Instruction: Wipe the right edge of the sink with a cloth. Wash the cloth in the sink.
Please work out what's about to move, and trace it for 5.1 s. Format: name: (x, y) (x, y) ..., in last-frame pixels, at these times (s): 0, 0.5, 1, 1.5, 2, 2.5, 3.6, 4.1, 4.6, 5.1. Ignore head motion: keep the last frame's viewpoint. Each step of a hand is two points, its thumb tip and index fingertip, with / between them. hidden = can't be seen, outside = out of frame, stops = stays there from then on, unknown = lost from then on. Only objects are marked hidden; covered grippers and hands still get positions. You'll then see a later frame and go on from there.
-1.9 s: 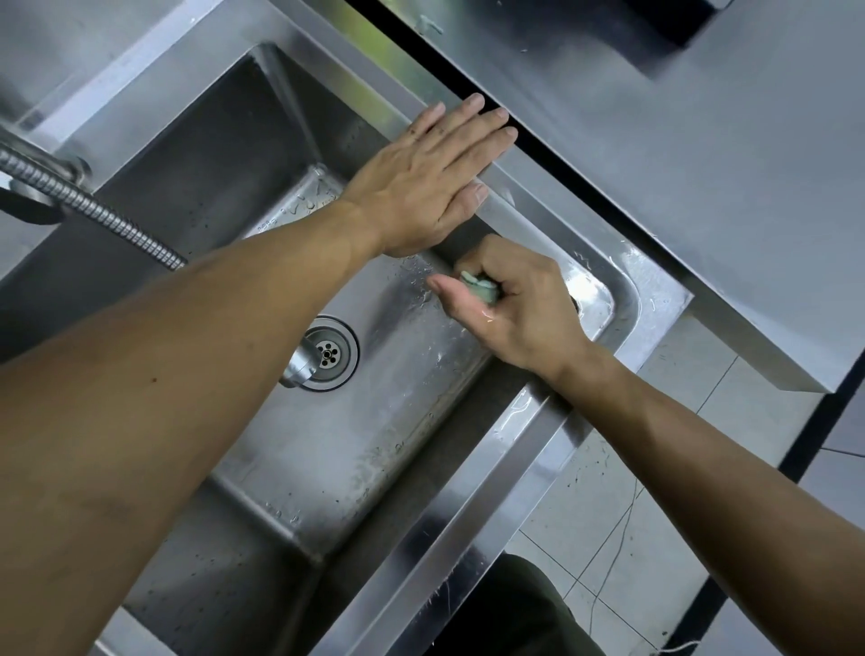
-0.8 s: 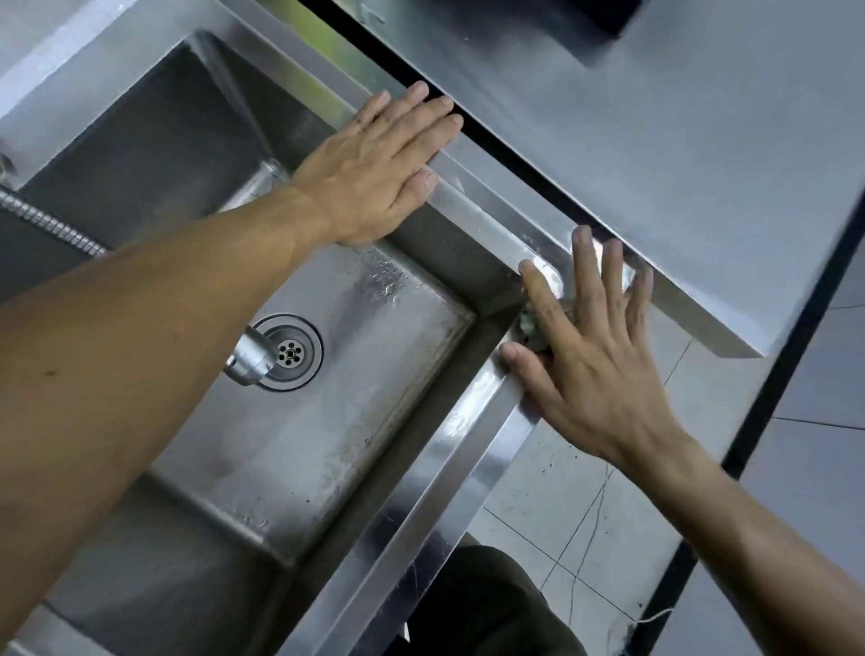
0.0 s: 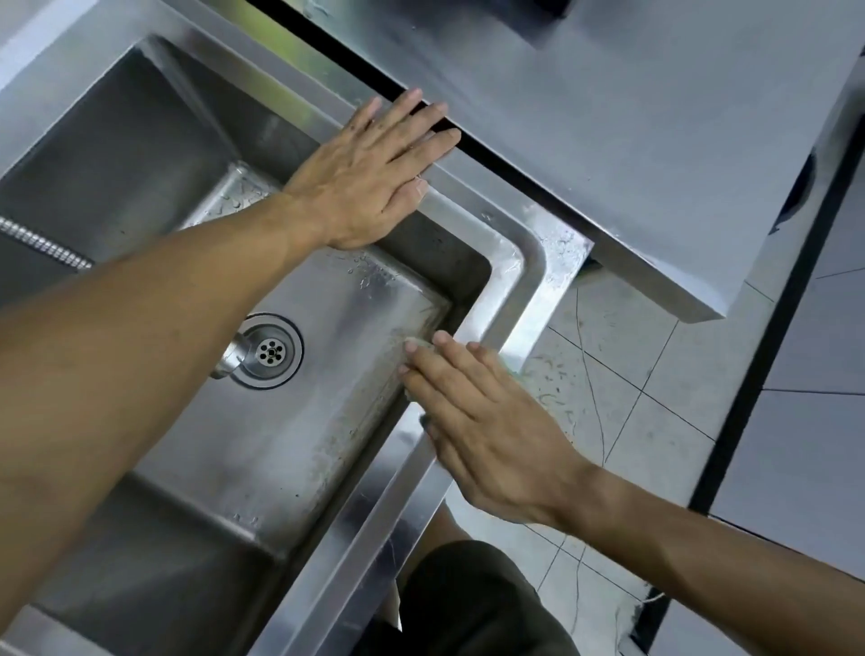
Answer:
green cleaning cloth: (457, 376) (504, 267) (334, 126) (211, 32) (43, 40) (217, 19) (315, 87) (281, 296) (268, 309) (297, 350)
left hand: (425, 180)/(451, 122) (416, 177)/(435, 115) (275, 63)/(260, 10) (98, 58)/(37, 15) (79, 94)/outside (77, 81)/outside (130, 148)/outside (44, 303)/(109, 315) outside (257, 395)/(265, 378)
right hand: (437, 412)/(416, 357) (515, 296)/(493, 246) (358, 122)/(306, 109) (242, 62)/(205, 1) (95, 63)/(26, 23) (237, 62)/(209, 21) (365, 140)/(317, 94) (251, 301)/(252, 292) (234, 310)/(225, 314) (300, 346)/(271, 356)

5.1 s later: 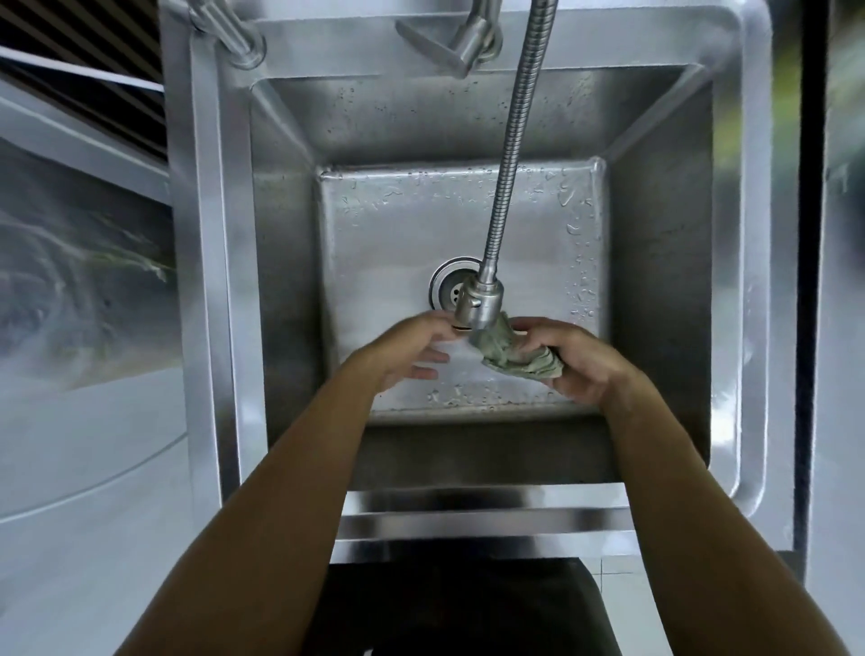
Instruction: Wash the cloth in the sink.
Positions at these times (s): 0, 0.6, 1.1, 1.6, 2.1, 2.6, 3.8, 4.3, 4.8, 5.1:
green cleaning cloth: (514, 352) (446, 338) (467, 336) (483, 355) (470, 351) (425, 335) (449, 414) (463, 417) (453, 391) (470, 366)
left hand: (454, 339)/(463, 329) (441, 302)/(436, 323) (463, 313)/(456, 298) (480, 343)/(475, 335) (452, 350)/(461, 336) (416, 318)/(399, 293) (428, 328)/(441, 350) (451, 341)/(458, 368) (449, 330)/(445, 325) (400, 225)/(412, 235)
right hand: (518, 351)/(495, 335) (459, 347)/(462, 321) (477, 325)/(476, 318) (494, 337)/(501, 331) (492, 332)/(487, 312) (453, 335)/(451, 307) (456, 320)/(447, 348) (481, 330)/(467, 356) (467, 387)/(479, 353) (479, 371)/(468, 368)

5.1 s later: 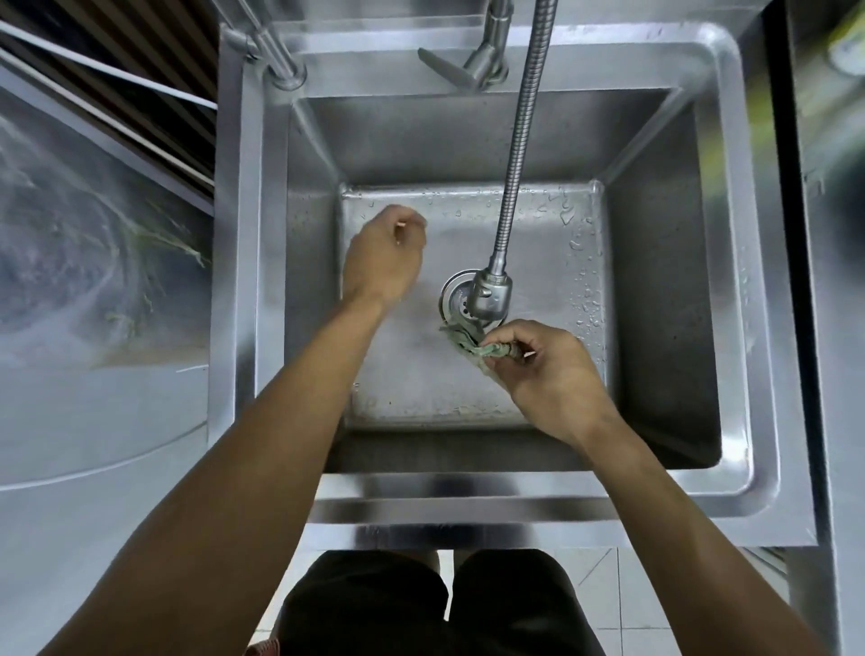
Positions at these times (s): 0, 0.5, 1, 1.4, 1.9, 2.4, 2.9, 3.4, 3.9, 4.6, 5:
green cleaning cloth: (481, 349) (481, 327) (482, 275) (502, 211) (484, 285) (483, 317) (516, 350) (507, 335) (500, 366) (508, 337) (508, 345)
metal faucet lever: (446, 68) (442, 65) (469, 67) stops
left hand: (417, 221)/(428, 232) (478, 51)/(455, 75) (483, 83)/(460, 53) (465, 154)/(470, 152) (468, 278)/(478, 257) (460, 267)/(483, 291) (488, 377)/(494, 369) (481, 345)/(482, 325) (518, 403)/(507, 399) (499, 367)/(489, 353) (514, 388)/(506, 379)
right hand: (490, 356)/(480, 348) (492, 332)/(481, 321) (492, 265)/(481, 251) (521, 187)/(520, 161) (529, 283)/(524, 254) (551, 305)/(533, 298) (579, 301)/(563, 283) (512, 378)/(534, 364) (522, 364)/(519, 333) (514, 336)/(518, 331) (528, 332)/(523, 324)

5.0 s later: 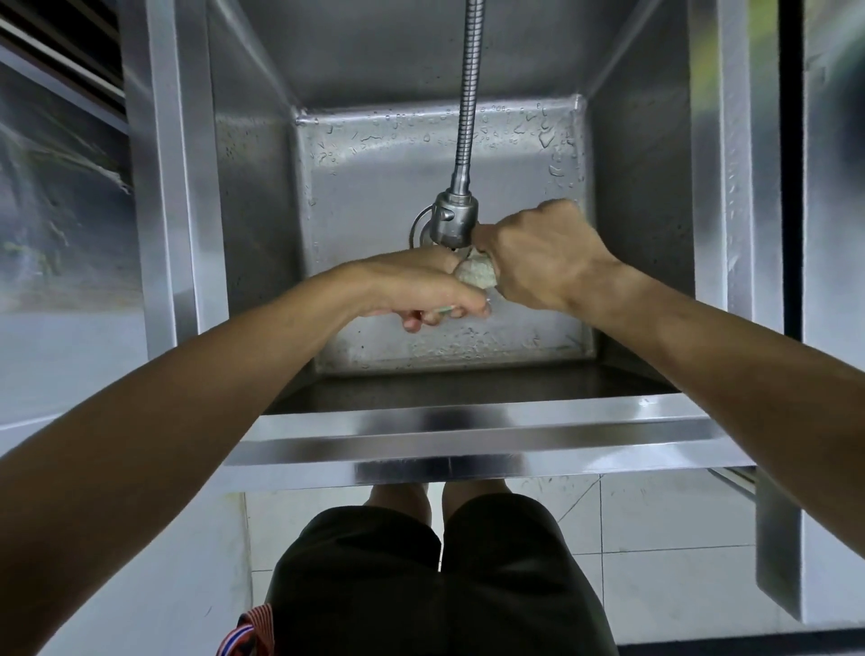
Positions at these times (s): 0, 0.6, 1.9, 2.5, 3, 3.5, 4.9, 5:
green cleaning cloth: (474, 272) (465, 259) (476, 222) (476, 222) (477, 217) (480, 225) (466, 217) (476, 207)
left hand: (480, 318)/(471, 308) (435, 255)/(434, 222) (476, 261)/(466, 254) (479, 261)/(474, 245) (477, 262)/(469, 245) (493, 248)/(466, 265) (432, 172)/(456, 180) (419, 149)/(459, 181)
right hand: (496, 258)/(492, 250) (461, 302)/(484, 294) (478, 224)/(484, 212) (476, 220)/(482, 207) (480, 216)/(485, 207) (490, 246)/(484, 220) (510, 196)/(504, 176) (522, 189)/(512, 173)

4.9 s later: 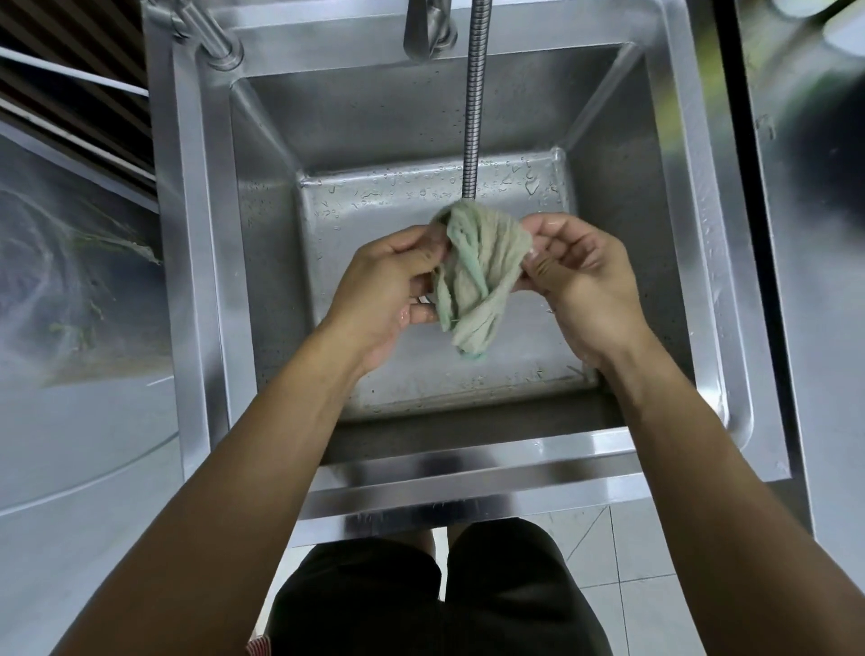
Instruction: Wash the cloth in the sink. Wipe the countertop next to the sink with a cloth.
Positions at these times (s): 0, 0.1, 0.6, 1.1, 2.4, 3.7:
green cleaning cloth: (477, 273) (486, 264) (463, 269) (474, 253) outside outside
left hand: (445, 236)/(467, 241) (433, 217)/(469, 242) (435, 219)/(446, 210) (430, 232)/(431, 186) outside outside
right hand: (515, 252)/(509, 236) (525, 245)/(517, 233) (506, 208)/(496, 223) (505, 243)/(488, 215) outside outside

